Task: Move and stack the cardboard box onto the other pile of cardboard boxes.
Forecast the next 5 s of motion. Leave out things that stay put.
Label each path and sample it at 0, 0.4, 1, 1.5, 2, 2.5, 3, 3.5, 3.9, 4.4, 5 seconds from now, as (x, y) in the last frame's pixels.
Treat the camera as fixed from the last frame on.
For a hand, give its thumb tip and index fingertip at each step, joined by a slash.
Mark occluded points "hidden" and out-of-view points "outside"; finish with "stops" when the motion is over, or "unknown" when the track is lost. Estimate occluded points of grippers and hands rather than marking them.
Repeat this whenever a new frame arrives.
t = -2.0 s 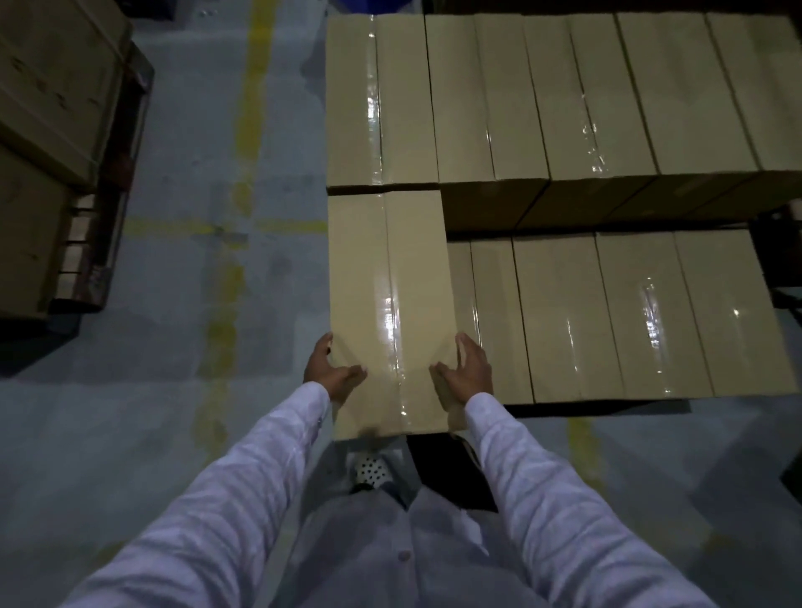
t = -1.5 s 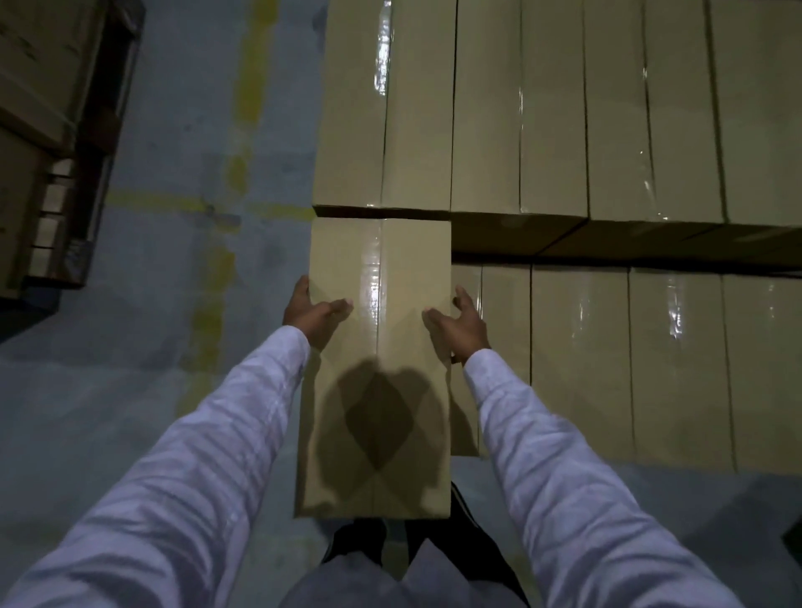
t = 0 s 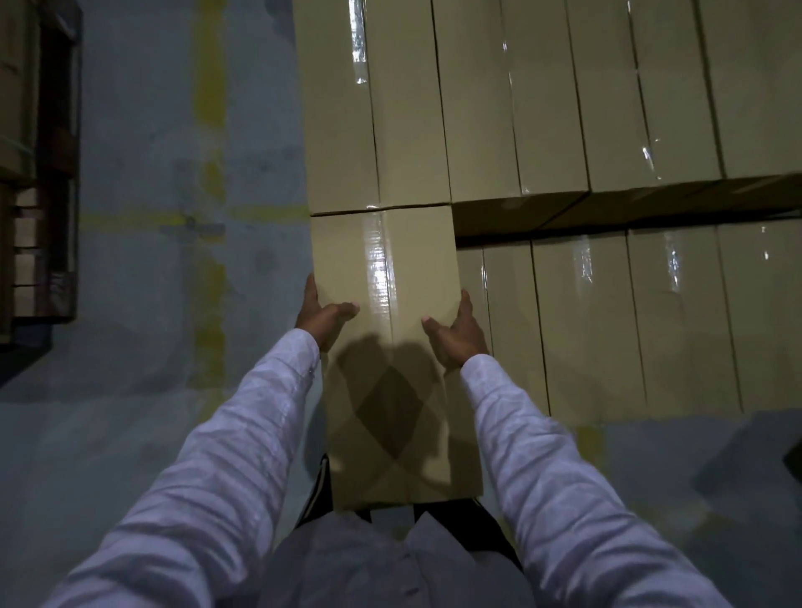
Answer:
left hand: (359, 303)/(328, 272) (356, 308)/(320, 271) (363, 305)/(320, 271) (363, 301)/(323, 268) (298, 318)/(289, 307) (328, 329)/(324, 310) (333, 296)/(317, 272) (342, 288)/(318, 268) (340, 286)/(315, 268) (351, 291)/(321, 251) (362, 247)/(339, 206)
right hand: (423, 314)/(463, 287) (417, 317)/(459, 287) (422, 313)/(465, 286) (423, 316)/(472, 287) (331, 323)/(330, 290) (328, 312)/(330, 278) (412, 288)/(439, 261) (418, 281)/(447, 263) (413, 285)/(442, 263) (412, 275)/(442, 246) (419, 233)/(440, 199)

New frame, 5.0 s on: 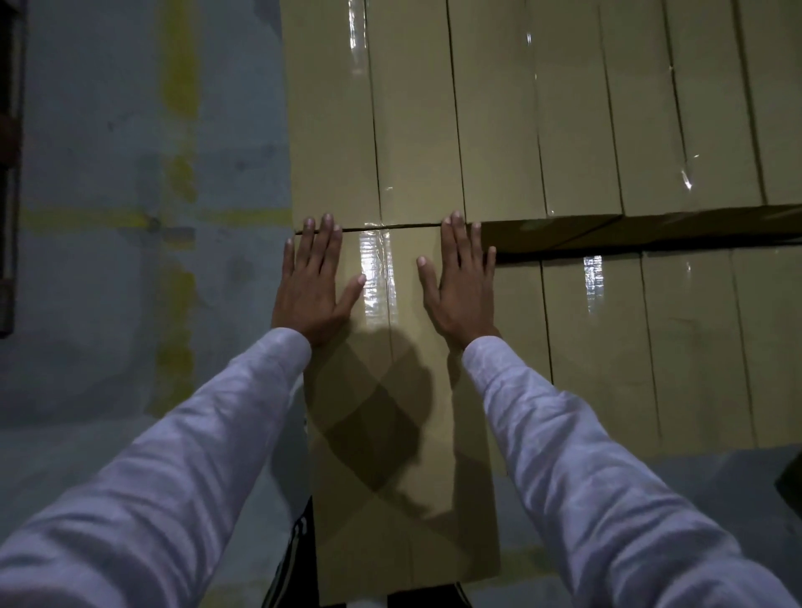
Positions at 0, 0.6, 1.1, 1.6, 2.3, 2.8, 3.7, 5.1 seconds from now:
left hand: (358, 270)/(332, 221) (360, 270)/(335, 219) (391, 337)/(371, 280) outside/(535, 578) outside outside outside outside
right hand: (427, 255)/(454, 216) (428, 253)/(454, 214) (489, 340)/(526, 301) outside outside outside outside outside

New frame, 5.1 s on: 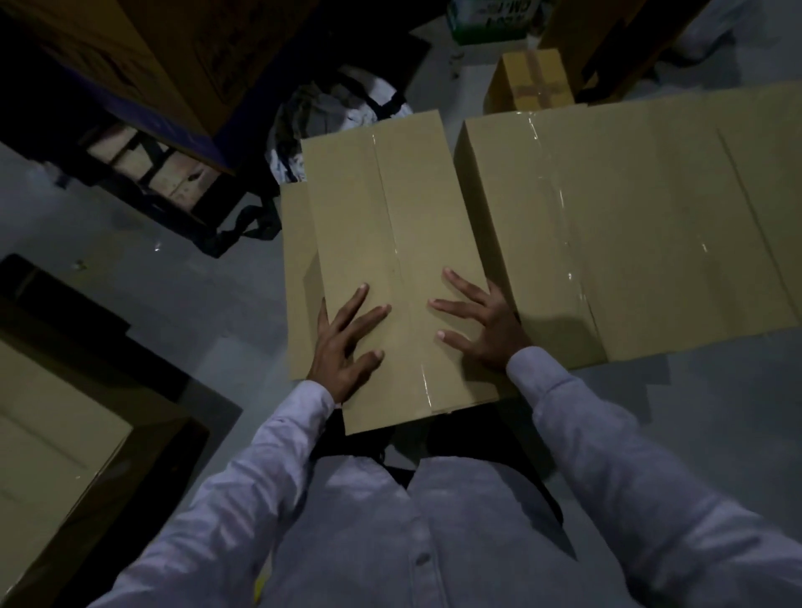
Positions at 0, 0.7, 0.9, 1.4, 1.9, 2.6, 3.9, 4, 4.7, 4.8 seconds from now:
long taped cardboard box: (399, 261) (3, 526) outside outside outside outside outside outside outside outside
left hand: (383, 342)/(382, 301) outside outside outside outside outside outside outside outside outside
right hand: (441, 323)/(437, 292) (205, 536)/(147, 496) outside outside outside outside outside outside outside outside

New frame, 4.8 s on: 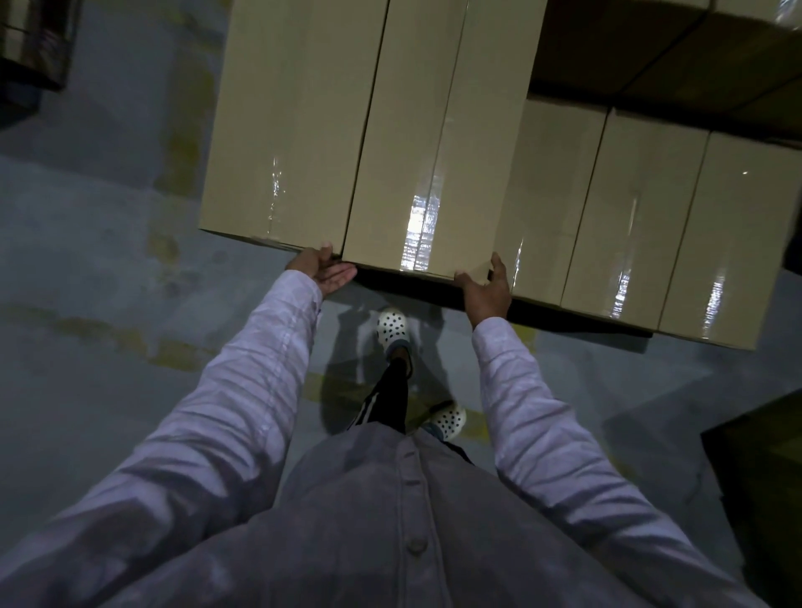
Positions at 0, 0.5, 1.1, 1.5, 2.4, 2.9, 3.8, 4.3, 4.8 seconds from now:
left hand: (322, 254)/(334, 253) (325, 258)/(334, 256) (328, 255)/(335, 254) (334, 247)/(337, 251) (332, 255)/(334, 254) (331, 259)/(334, 259) (335, 262)/(344, 249) (362, 219)/(362, 203) (371, 104)/(373, 88)
right hand: (456, 270)/(490, 253) (453, 277)/(489, 256) (453, 273)/(490, 254) (451, 272)/(492, 255) (458, 283)/(494, 252) (461, 286)/(494, 252) (458, 283)/(488, 250) (461, 224)/(486, 192) (476, 109)/(515, 85)

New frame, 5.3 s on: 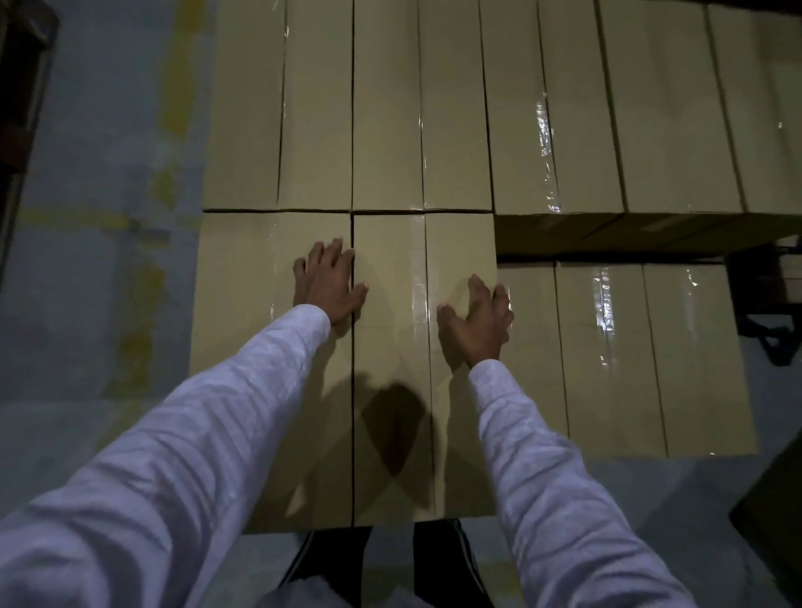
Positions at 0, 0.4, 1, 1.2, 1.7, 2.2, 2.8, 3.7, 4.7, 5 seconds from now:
left hand: (364, 282)/(348, 248) (362, 274)/(350, 238) (342, 238)/(348, 219) (347, 245)/(345, 217) (349, 247)/(340, 205) (354, 228)/(351, 198) (354, 229)/(354, 198) (339, 229)/(353, 200) (357, 223)/(353, 199) (358, 226)/(353, 200)
right hand: (444, 303)/(473, 276) (441, 312)/(470, 279) (449, 319)/(474, 288) (450, 326)/(476, 294) (446, 321)/(465, 290) (457, 214)/(474, 198) (467, 219)/(476, 204) (465, 213)/(480, 197) (459, 228)/(480, 204) (462, 230)/(481, 209)

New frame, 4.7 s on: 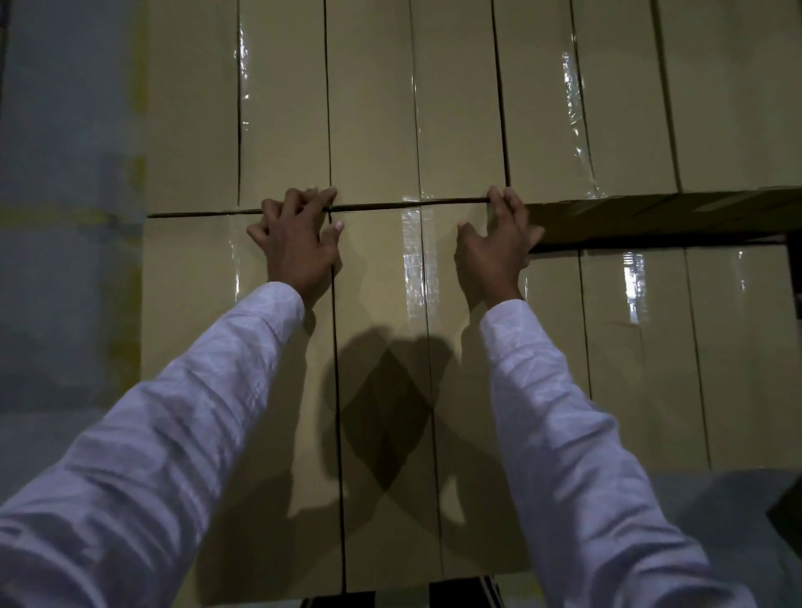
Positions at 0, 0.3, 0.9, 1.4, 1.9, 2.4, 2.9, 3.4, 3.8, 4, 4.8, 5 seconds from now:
left hand: (337, 221)/(332, 190) (340, 224)/(332, 191) (339, 238)/(336, 192) (347, 236)/(332, 190) (352, 231)/(333, 193) (348, 232)/(333, 196) (352, 311)/(342, 273) (425, 482)/(419, 440) outside outside outside outside
right hand: (465, 221)/(492, 189) (469, 224)/(492, 194) (473, 227)/(492, 193) (462, 228)/(494, 191) (460, 230)/(493, 190) (450, 249)/(498, 207) (458, 344)/(493, 306) (531, 489)/(557, 453) outside outside outside outside

